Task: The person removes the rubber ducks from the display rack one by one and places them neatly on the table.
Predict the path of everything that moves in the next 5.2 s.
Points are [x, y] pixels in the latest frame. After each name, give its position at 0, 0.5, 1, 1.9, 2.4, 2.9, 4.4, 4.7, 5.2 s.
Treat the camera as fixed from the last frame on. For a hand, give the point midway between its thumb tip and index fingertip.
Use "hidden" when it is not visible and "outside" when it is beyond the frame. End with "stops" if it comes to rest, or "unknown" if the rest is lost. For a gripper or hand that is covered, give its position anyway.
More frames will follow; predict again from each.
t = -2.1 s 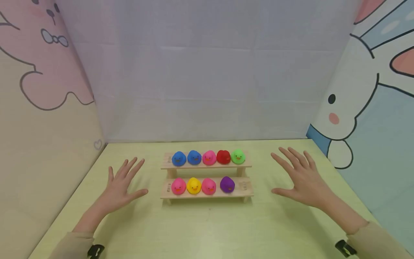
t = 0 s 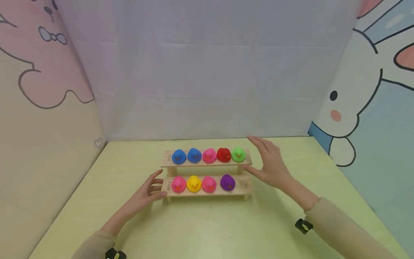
green rubber duck: [239, 155] [239, 155] [239, 155] [239, 152] [247, 145] [257, 139] [258, 162] stops
right hand: [243, 152] [240, 153] [237, 153] [239, 150] [247, 144] [258, 139] [257, 159] stops

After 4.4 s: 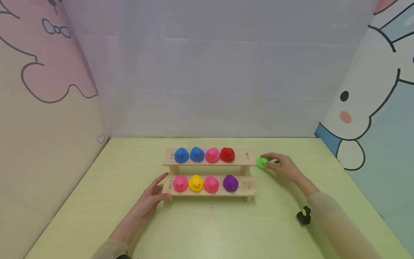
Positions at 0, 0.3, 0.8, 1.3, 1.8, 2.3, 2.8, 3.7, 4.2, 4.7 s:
right hand: [262, 160] [262, 161] [262, 160] [263, 157] [264, 155] [262, 150] [253, 147] [235, 152] [230, 153] [228, 154]

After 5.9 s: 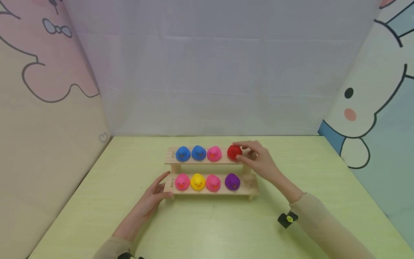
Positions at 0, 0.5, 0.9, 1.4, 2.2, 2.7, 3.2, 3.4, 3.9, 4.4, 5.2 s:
red rubber duck: [234, 153] [237, 152] [241, 151] [251, 149] [266, 149] [275, 149] [278, 152] [278, 154] [279, 159] stops
right hand: [234, 152] [237, 151] [241, 150] [251, 147] [267, 148] [274, 147] [278, 150] [279, 152] [281, 157] [281, 160] [281, 160]

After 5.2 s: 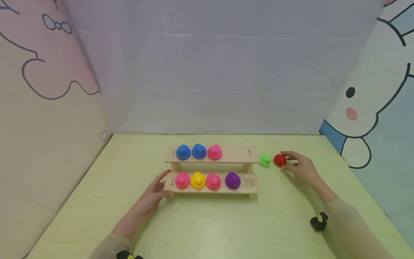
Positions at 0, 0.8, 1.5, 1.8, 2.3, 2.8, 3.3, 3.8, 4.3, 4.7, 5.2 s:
right hand: [282, 159] [277, 149] [258, 143] [245, 144] [224, 147] [214, 148] [210, 150] stops

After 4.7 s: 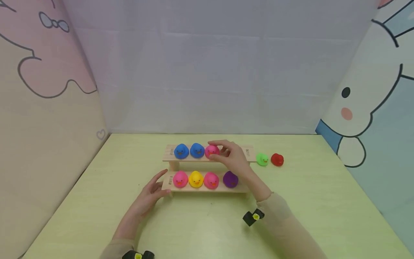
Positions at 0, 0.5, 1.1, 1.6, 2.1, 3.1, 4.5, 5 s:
pink rubber duck: [212, 151] [212, 151] [217, 147] [226, 139] [238, 138] [276, 137] [293, 146] [293, 150]
right hand: [208, 150] [208, 151] [215, 144] [224, 138] [237, 137] [276, 136] [293, 145] [294, 149]

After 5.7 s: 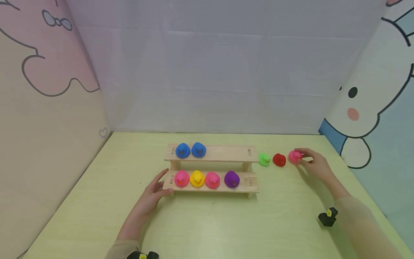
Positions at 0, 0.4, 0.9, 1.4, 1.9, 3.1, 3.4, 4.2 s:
right hand: [296, 154] [297, 156] [299, 158] [298, 158] [299, 157] [284, 143] [276, 142] [233, 148]

